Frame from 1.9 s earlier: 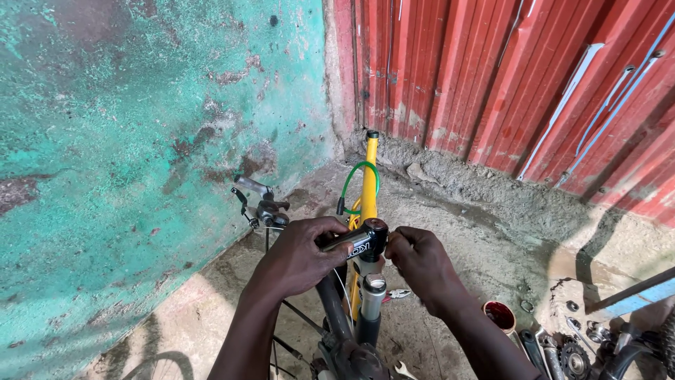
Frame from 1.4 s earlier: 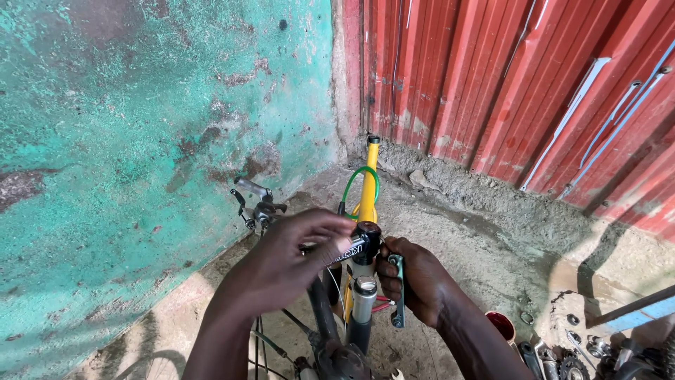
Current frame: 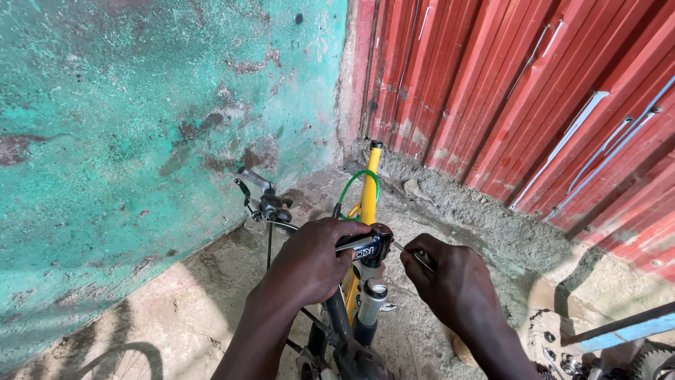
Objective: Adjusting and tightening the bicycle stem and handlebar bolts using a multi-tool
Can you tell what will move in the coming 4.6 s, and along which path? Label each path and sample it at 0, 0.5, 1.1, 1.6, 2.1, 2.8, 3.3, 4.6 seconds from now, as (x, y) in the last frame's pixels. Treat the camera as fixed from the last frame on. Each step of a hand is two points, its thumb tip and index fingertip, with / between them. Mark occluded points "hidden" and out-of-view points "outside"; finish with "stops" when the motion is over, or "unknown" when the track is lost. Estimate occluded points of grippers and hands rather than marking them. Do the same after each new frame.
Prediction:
folding hex key multi-tool: (424, 261) (418, 260) (417, 261) (412, 257) (423, 301) (410, 259) (429, 292) (418, 285)
left hand: (348, 253)/(367, 232) (355, 255)/(372, 233) (354, 256)/(372, 233) (361, 261)/(378, 234) (362, 260)/(379, 237) (357, 255)/(373, 235) (351, 255)/(368, 233) (347, 251)/(366, 230)
right hand: (406, 256)/(409, 258) (402, 254)/(417, 266) (400, 255)/(413, 269) (409, 257)/(413, 254) (409, 251)/(409, 258) (402, 256)/(402, 264) (399, 264)/(404, 268) (414, 236)/(400, 262)

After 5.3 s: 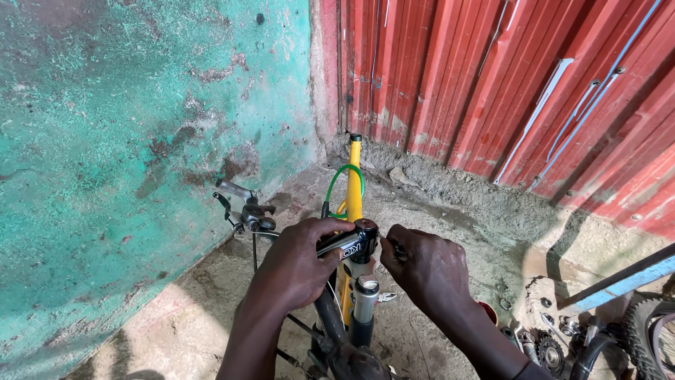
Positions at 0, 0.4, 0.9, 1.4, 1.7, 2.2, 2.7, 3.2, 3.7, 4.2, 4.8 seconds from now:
folding hex key multi-tool: (399, 250) (399, 255) (409, 264) (417, 276) (405, 248) (415, 274) (396, 256) (403, 280) (400, 250) (409, 240) (395, 249)
right hand: (385, 242)/(400, 255) (393, 240)/(393, 258) (387, 262)/(396, 253) (397, 236)/(385, 253) (391, 253)/(397, 250) (399, 228)/(382, 257) (397, 248)/(394, 257) (387, 244)/(381, 268) (391, 248)/(393, 255) (396, 238)/(396, 260) (387, 242)/(397, 253)

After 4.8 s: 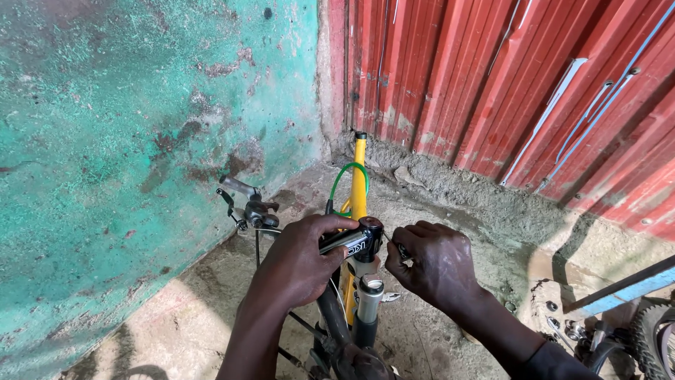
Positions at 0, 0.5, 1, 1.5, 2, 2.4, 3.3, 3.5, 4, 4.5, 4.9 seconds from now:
folding hex key multi-tool: (402, 251) (426, 224) (401, 238) (387, 257) (407, 253) (409, 250) (421, 243) (420, 243) (396, 258) (404, 245) (400, 248)
left hand: (340, 251)/(356, 225) (345, 253)/(360, 227) (340, 249)/(353, 228) (340, 251)/(352, 226) (346, 253)/(360, 225) (351, 255)/(365, 226) (364, 262)/(365, 247) (362, 262)/(364, 245) (360, 257)/(361, 240) (336, 250)/(339, 227) (331, 251)/(339, 229)
right hand: (394, 244)/(405, 256) (399, 247)/(414, 252) (385, 232)/(394, 255) (384, 231)/(383, 253) (389, 243)/(404, 256) (393, 243)/(406, 253) (403, 240)/(404, 260) (400, 239)/(395, 260) (393, 235)/(388, 258) (390, 245)/(393, 266) (386, 246)/(392, 251)

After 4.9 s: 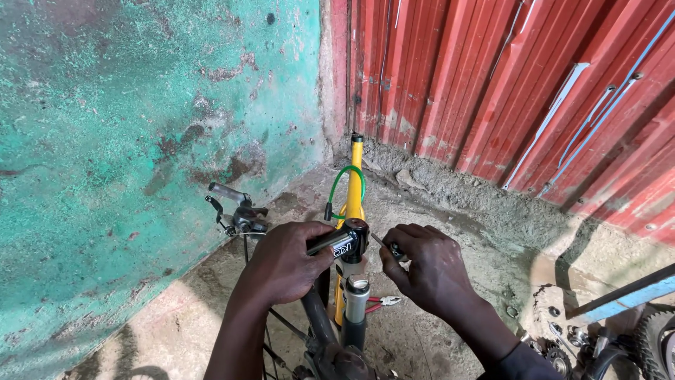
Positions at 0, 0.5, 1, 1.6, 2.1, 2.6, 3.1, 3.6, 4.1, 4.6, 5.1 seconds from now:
folding hex key multi-tool: (397, 251) (395, 251) (412, 245) (407, 247) (412, 246) (415, 250) (407, 246) (398, 260) (400, 261) (390, 259) (389, 272)
left hand: (328, 254)/(337, 232) (336, 252)/(343, 230) (348, 251)/(353, 235) (350, 256)/(353, 240) (359, 248)/(359, 241) (359, 247)/(359, 240) (353, 237)/(350, 235) (351, 241)/(351, 237) (333, 236)/(335, 231) (339, 236)/(340, 232) (347, 242)/(344, 235)
right hand: (383, 249)/(390, 254) (384, 249)/(394, 255) (388, 248)/(401, 255) (380, 252)/(406, 260) (386, 238)/(408, 267) (388, 242)/(390, 263) (384, 229)/(389, 269) (391, 249)/(390, 272) (385, 260)/(390, 266) (376, 258)/(392, 269) (383, 246)/(379, 270)

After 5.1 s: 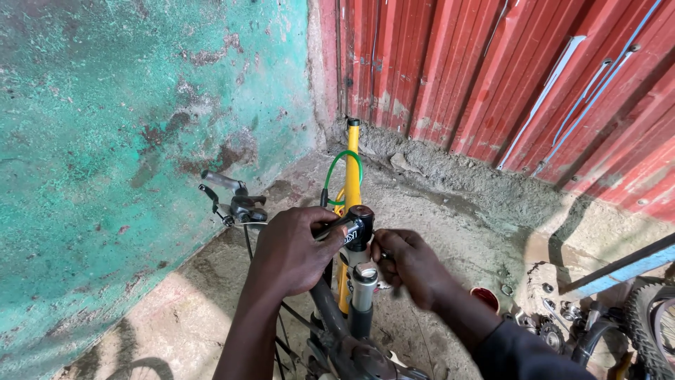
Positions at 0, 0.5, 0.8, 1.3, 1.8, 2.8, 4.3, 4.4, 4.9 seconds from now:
folding hex key multi-tool: (386, 258) (398, 277) (408, 269) (408, 280) (414, 273) (411, 267) (416, 267) (415, 266) (397, 249)
right hand: (380, 231)/(376, 256) (384, 253)/(384, 246) (390, 238)/(376, 248) (382, 252)/(383, 258) (391, 247)/(377, 251) (388, 232)/(375, 250) (389, 249)/(378, 240) (386, 261)/(387, 239) (393, 231)/(395, 255)

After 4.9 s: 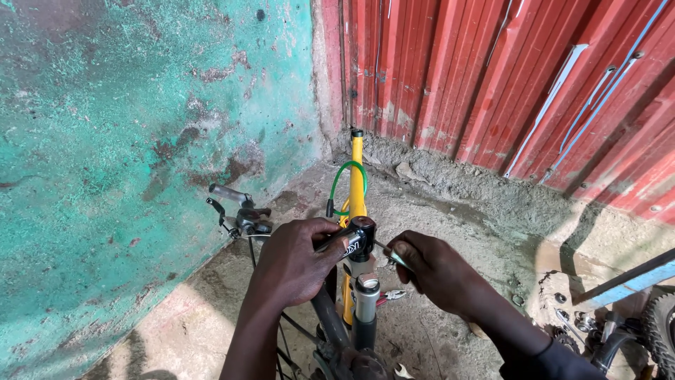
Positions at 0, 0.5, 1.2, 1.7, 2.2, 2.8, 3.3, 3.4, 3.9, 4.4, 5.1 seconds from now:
folding hex key multi-tool: (400, 261) (402, 287) (417, 277) (430, 279) (408, 250) (399, 255) (421, 244) (422, 243) (398, 249) (397, 255) (417, 268)
right hand: (396, 242)/(398, 267) (377, 257)/(385, 268) (397, 242)/(379, 263) (399, 255)/(398, 255) (397, 253)/(393, 248) (399, 248)/(396, 257) (378, 262)/(393, 257) (380, 264)/(396, 262) (380, 262)/(382, 239) (395, 249)/(394, 269) (408, 237)/(395, 253)

